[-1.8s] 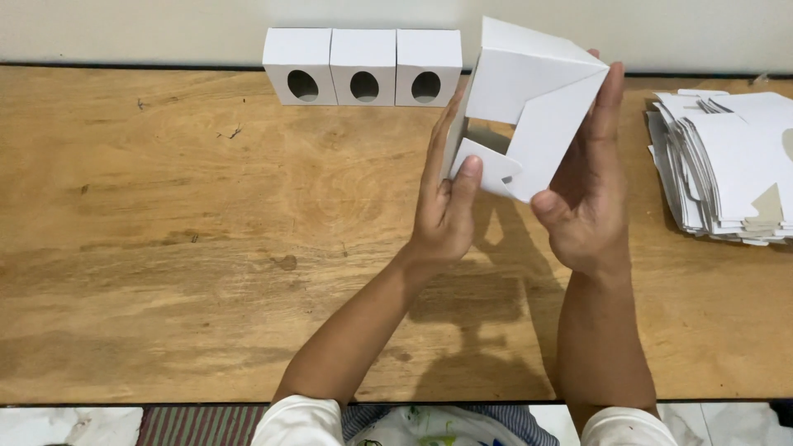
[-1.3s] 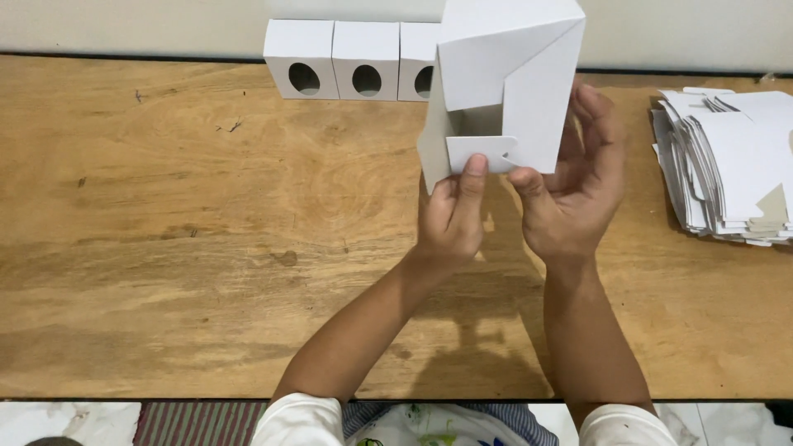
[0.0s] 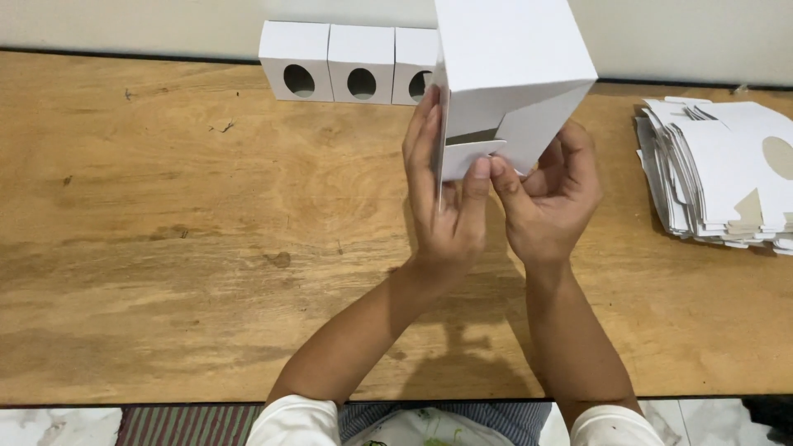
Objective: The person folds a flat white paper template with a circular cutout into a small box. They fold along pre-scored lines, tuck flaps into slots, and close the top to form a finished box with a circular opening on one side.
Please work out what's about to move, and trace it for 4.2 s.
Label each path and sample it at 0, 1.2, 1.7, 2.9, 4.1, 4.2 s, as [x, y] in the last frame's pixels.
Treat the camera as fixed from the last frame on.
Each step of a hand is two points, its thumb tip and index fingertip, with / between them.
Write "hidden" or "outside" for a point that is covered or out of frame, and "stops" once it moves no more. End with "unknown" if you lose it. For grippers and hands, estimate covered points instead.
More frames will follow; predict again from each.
white paper box with oval cutout: [508, 87] [512, 86] [505, 130] [500, 114] [510, 102] [507, 102]
left hand: [482, 163]/[436, 105] [477, 163]/[449, 101] [473, 145]/[442, 84] [481, 158]/[479, 151] [523, 215]/[491, 92] [524, 216]/[481, 84]
right hand: [496, 155]/[540, 117] [526, 155]/[517, 145] [550, 179]/[544, 143] [524, 169]/[527, 159] [528, 163]/[528, 135] [523, 165]/[518, 135]

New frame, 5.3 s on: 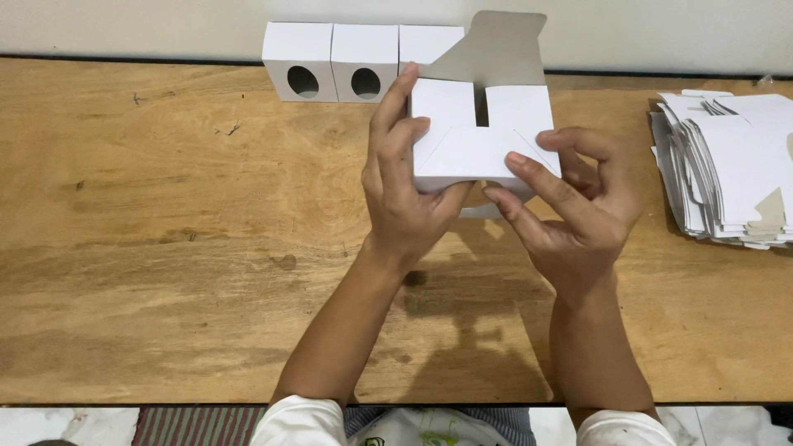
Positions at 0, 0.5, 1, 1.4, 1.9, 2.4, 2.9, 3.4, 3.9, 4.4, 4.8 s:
white paper box with oval cutout: [483, 134] [515, 167] [507, 200] [501, 203] [500, 203] [500, 192] [505, 151] [511, 129] [507, 126] [518, 125] [501, 159]
left hand: [475, 151]/[426, 127] [511, 204]/[481, 138] [492, 270]/[488, 127] [496, 268]/[502, 159] [495, 270]/[502, 155] [502, 250]/[504, 146] [503, 246]/[510, 130] [500, 181]/[499, 152] [488, 192]/[491, 176] [475, 214]/[421, 64] [458, 236]/[387, 87]
right hand: [490, 180]/[517, 155] [583, 168]/[614, 106] [560, 163]/[572, 151] [602, 208]/[565, 193] [515, 219]/[531, 171] [518, 221]/[534, 170] [541, 178]/[547, 133] [525, 177]/[543, 149] [524, 189]/[531, 165] [524, 213]/[535, 204] [533, 297]/[616, 137]

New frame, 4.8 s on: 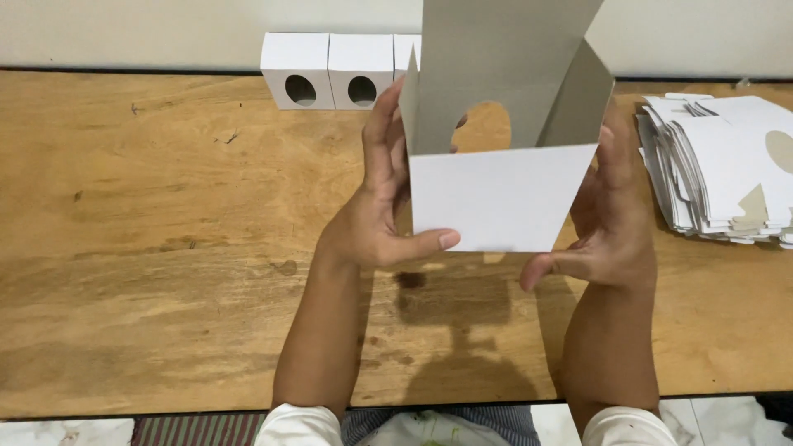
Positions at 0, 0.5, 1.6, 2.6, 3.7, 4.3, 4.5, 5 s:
white paper box with oval cutout: [498, 155] [512, 212] [476, 196] [489, 129] [474, 133] stops
left hand: [459, 231]/[388, 88] [445, 279]/[462, 134] [426, 223]/[422, 100] [487, 167]/[483, 171] [487, 170]/[470, 179] [502, 177]/[479, 188] [506, 187]/[487, 180] [509, 174]/[495, 148]
right hand: [533, 289]/[605, 130] [622, 206]/[591, 156] [542, 230]/[516, 194] [516, 156]/[514, 150] [517, 147]/[513, 151] [511, 159]/[507, 154] [515, 155]/[520, 121] [512, 148]/[527, 110]

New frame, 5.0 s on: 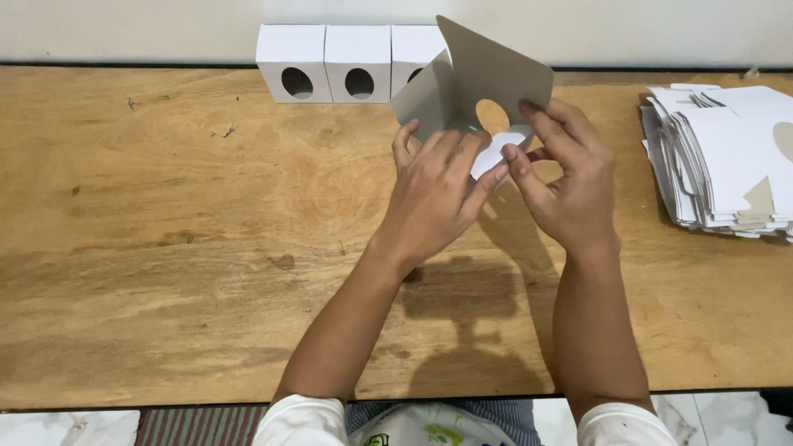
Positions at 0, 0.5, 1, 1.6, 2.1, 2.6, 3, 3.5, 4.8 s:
white paper box with oval cutout: [473, 130] [495, 144] [512, 183] [480, 147] [481, 128] [487, 135] [484, 135] [494, 129] [512, 167]
left hand: [505, 170]/[491, 144] [408, 139]/[405, 93] [461, 265]/[481, 158] [488, 178]/[461, 97] [493, 170]/[491, 126] [487, 181]/[504, 146] [486, 158]/[490, 148] [482, 153]/[476, 147] [501, 218]/[509, 134]
right hand: [508, 144]/[523, 104] [560, 148]/[570, 101] [594, 171]/[578, 118] [625, 147]/[625, 126] [492, 169]/[518, 122] [493, 171]/[508, 142] [501, 154]/[506, 163] [495, 162]/[506, 162] [551, 149]/[563, 141]

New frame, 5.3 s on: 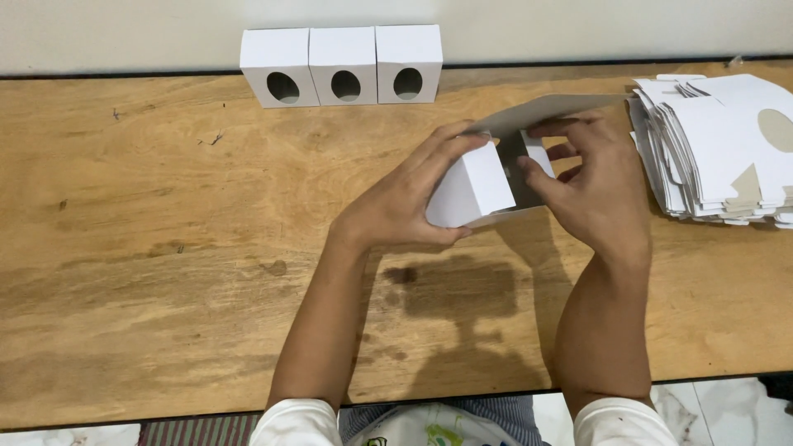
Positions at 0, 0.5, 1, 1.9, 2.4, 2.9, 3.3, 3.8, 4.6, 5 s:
white paper box with oval cutout: [493, 176] [491, 182] [492, 189] [493, 223] [511, 222] [508, 220] [498, 232] [504, 227] [500, 234] [504, 250]
left hand: [474, 233]/[489, 143] [453, 235]/[459, 131] [443, 243]/[451, 133] [420, 188]/[454, 198] [429, 214]/[443, 198] [431, 193]/[440, 191] [419, 217]/[425, 216] [433, 185]/[434, 211] [421, 192]/[424, 192] [426, 219]/[423, 215]
right hand: [523, 162]/[532, 139] [559, 168]/[545, 128] [568, 168]/[546, 141] [573, 195]/[542, 196] [551, 197]/[547, 184] [601, 194]/[567, 194] [585, 197]/[549, 192] [597, 197]/[568, 196] [566, 217]/[574, 203] [559, 217]/[552, 201]

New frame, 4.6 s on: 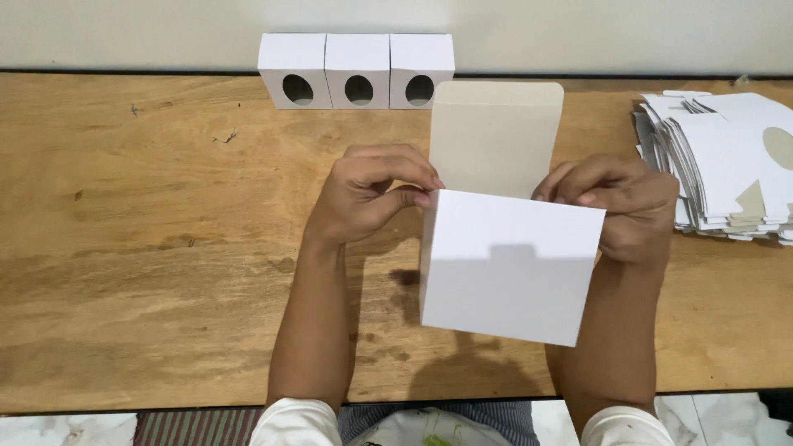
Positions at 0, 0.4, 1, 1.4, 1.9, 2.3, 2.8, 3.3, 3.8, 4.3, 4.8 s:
white paper box with oval cutout: [508, 235] [512, 250] [517, 307] [506, 292] [522, 225] [481, 186] [486, 197] [483, 215] [485, 215] stops
left hand: [433, 192]/[436, 191] [437, 218]/[434, 214] [430, 268]/[473, 258] [436, 262]/[465, 232] [393, 271]/[475, 149] [445, 246]/[445, 133] [449, 253]/[464, 148] [441, 260]/[470, 158] [438, 261]/[465, 155] [442, 259]/[460, 157] [443, 262]/[463, 162]
right hand: [573, 221]/[581, 207] [565, 221]/[560, 205] [577, 270]/[543, 272] [571, 238]/[549, 258] [597, 219]/[589, 208] [579, 179]/[558, 155] [548, 164]/[551, 135] [551, 207]/[519, 202] [550, 194]/[531, 182] [570, 171]/[662, 146] [546, 181]/[594, 127]

